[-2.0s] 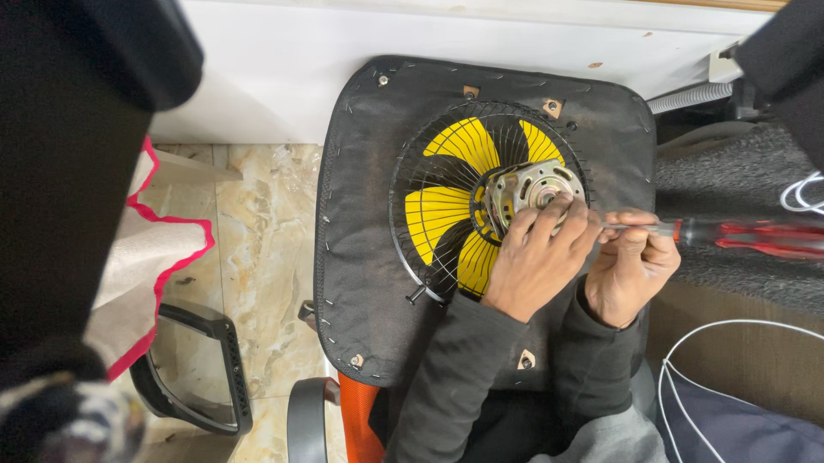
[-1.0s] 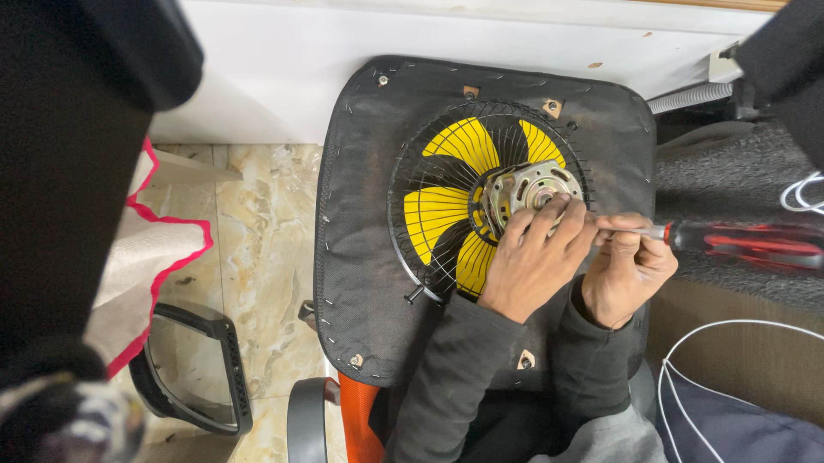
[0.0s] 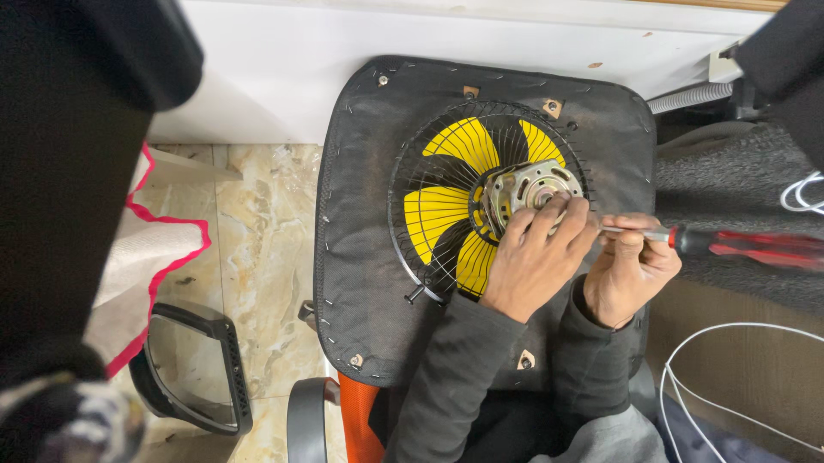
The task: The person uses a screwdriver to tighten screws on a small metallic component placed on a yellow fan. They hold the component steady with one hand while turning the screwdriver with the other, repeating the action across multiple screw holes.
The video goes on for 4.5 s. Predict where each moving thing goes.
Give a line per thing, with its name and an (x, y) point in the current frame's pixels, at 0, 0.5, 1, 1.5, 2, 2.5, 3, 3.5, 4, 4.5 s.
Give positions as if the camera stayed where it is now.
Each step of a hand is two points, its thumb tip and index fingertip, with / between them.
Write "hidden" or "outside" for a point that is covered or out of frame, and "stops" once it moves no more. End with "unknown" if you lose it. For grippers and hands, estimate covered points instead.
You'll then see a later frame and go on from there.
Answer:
red and black screwdriver: (718, 244) (715, 248) (706, 268) (704, 274) (709, 262) (715, 252) (709, 260) (711, 261) (709, 254) (714, 261)
right hand: (631, 224)/(617, 224) (630, 235)/(617, 229) (615, 242)/(610, 232) (608, 237)/(612, 236) (614, 236)/(611, 232) (620, 238)/(613, 227) (621, 240)/(613, 228) (621, 237)/(614, 231) stops

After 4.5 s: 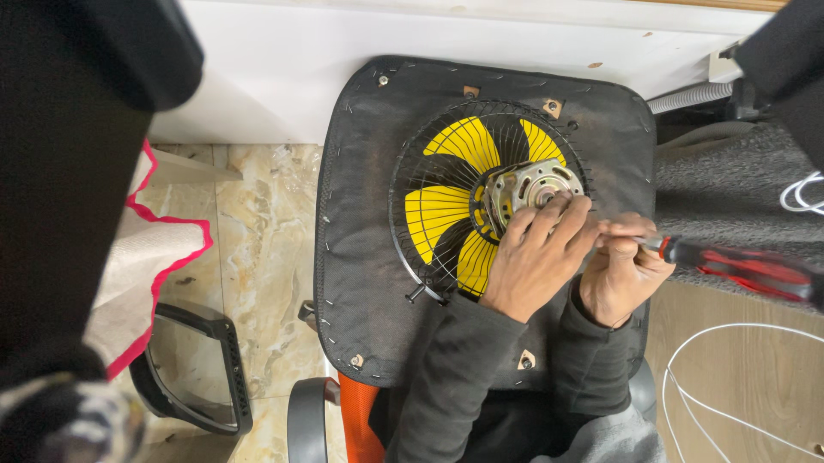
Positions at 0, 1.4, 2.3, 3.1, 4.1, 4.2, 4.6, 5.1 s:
red and black screwdriver: (713, 260) (714, 245) (716, 242) (714, 252) (717, 255) (721, 248) (717, 252) (721, 244)
right hand: (620, 232)/(615, 228) (626, 239)/(619, 224) (629, 228)/(621, 221) (621, 233)/(618, 225) (627, 232)/(627, 228) (637, 233)/(625, 225) (624, 234)/(618, 226) (636, 236)/(623, 226)

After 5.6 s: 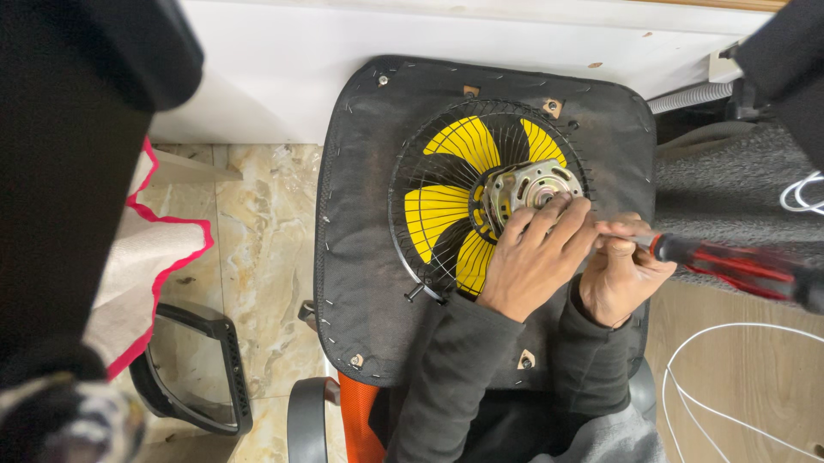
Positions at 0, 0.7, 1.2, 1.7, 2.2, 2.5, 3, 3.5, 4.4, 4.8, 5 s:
red and black screwdriver: (708, 260) (713, 253) (706, 265) (711, 265) (706, 254) (721, 239) (717, 248) (716, 244) (718, 239) (713, 254) (715, 252)
right hand: (616, 235)/(619, 227) (624, 241)/(619, 228) (615, 238)/(612, 232) (619, 236)/(622, 233) (619, 236)/(617, 230) (633, 225)/(632, 223) (624, 230)/(617, 226) (625, 235)/(618, 220) (626, 228)/(619, 218) (622, 236)/(619, 230) (626, 235)/(617, 224)

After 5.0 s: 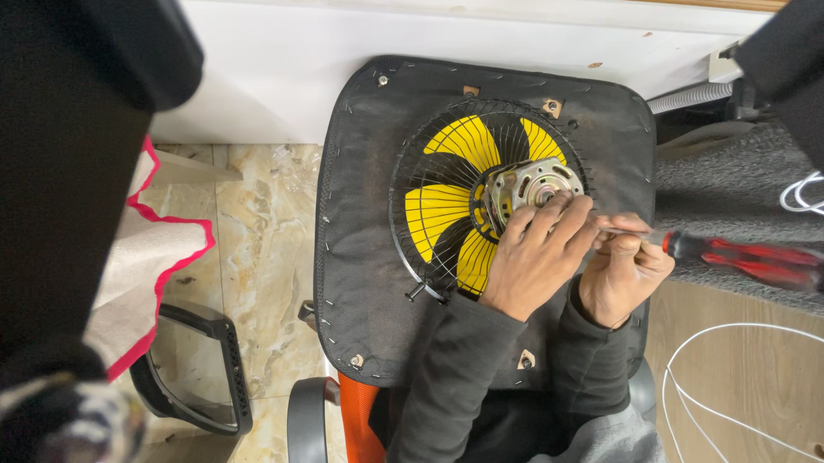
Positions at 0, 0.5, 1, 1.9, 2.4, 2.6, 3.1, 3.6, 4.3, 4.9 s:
red and black screwdriver: (716, 252) (716, 248) (709, 258) (713, 254) (713, 251) (711, 256) (721, 243) (721, 239) (724, 237) (731, 234)
right hand: (627, 235)/(617, 224) (629, 235)/(618, 227) (617, 228)/(615, 231) (622, 233)/(617, 227) (625, 239)/(618, 225) (618, 233)/(617, 229) (637, 231)/(629, 221) (638, 236)/(627, 220) (635, 225)/(623, 218) (653, 235)/(639, 234)

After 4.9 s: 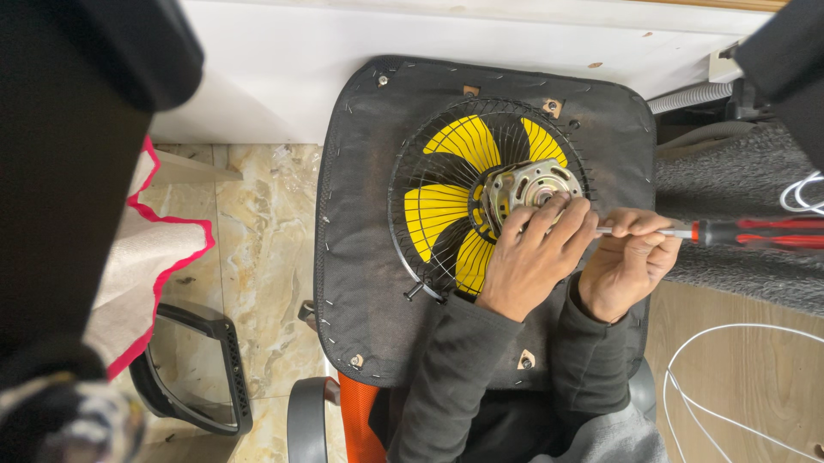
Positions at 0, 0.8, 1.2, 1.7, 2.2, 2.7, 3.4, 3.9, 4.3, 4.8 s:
red and black screwdriver: (729, 233) (687, 171) (680, 172) (727, 240) (721, 246) (710, 256) (718, 269) (719, 261) stops
left hand: (586, 237)/(588, 212) (575, 239)/(535, 178) (576, 240)/(548, 183) (578, 261)/(589, 196) (578, 259)/(589, 198) (577, 255)/(594, 202) (575, 257)/(592, 214) (601, 252)/(594, 218) (584, 251)/(584, 233) (579, 256)/(590, 236)
right hand: (651, 234)/(637, 234) (636, 218)/(616, 220) (639, 219)/(612, 222) (673, 246)/(661, 239) (658, 250)/(645, 247) (648, 254)/(632, 243) (660, 262)/(640, 254) (659, 260)/(637, 249) (664, 257)/(656, 244) (652, 257)/(654, 250)

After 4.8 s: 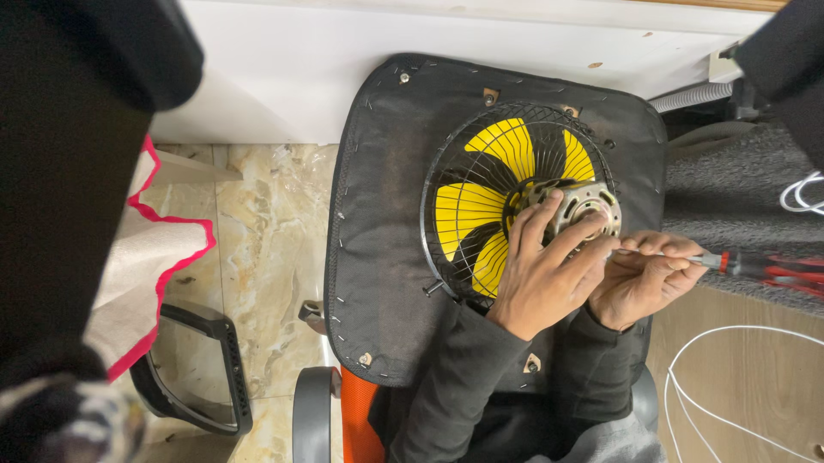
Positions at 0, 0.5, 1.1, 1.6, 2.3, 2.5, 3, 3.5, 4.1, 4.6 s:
red and black screwdriver: (740, 264) (739, 269) (740, 247) (741, 256) (738, 264) (743, 260) (741, 265) (741, 268) (737, 267) (728, 291)
left hand: (599, 259)/(611, 240) (601, 258)/(608, 239) (602, 255)/(610, 235) (606, 259)/(619, 238) (608, 255)/(617, 234) (605, 258)/(616, 233) (605, 260)/(613, 237) (604, 259)/(619, 234) (613, 263)/(618, 237) (609, 244)/(619, 217)
right hand: (670, 261)/(671, 254) (662, 257)/(665, 250) (641, 241)/(657, 237) (648, 246)/(665, 240) (645, 248)/(666, 239) (663, 254)/(672, 245) (657, 260)/(666, 251) (664, 256)/(671, 247) (651, 253)/(655, 247) (635, 241)/(631, 238)

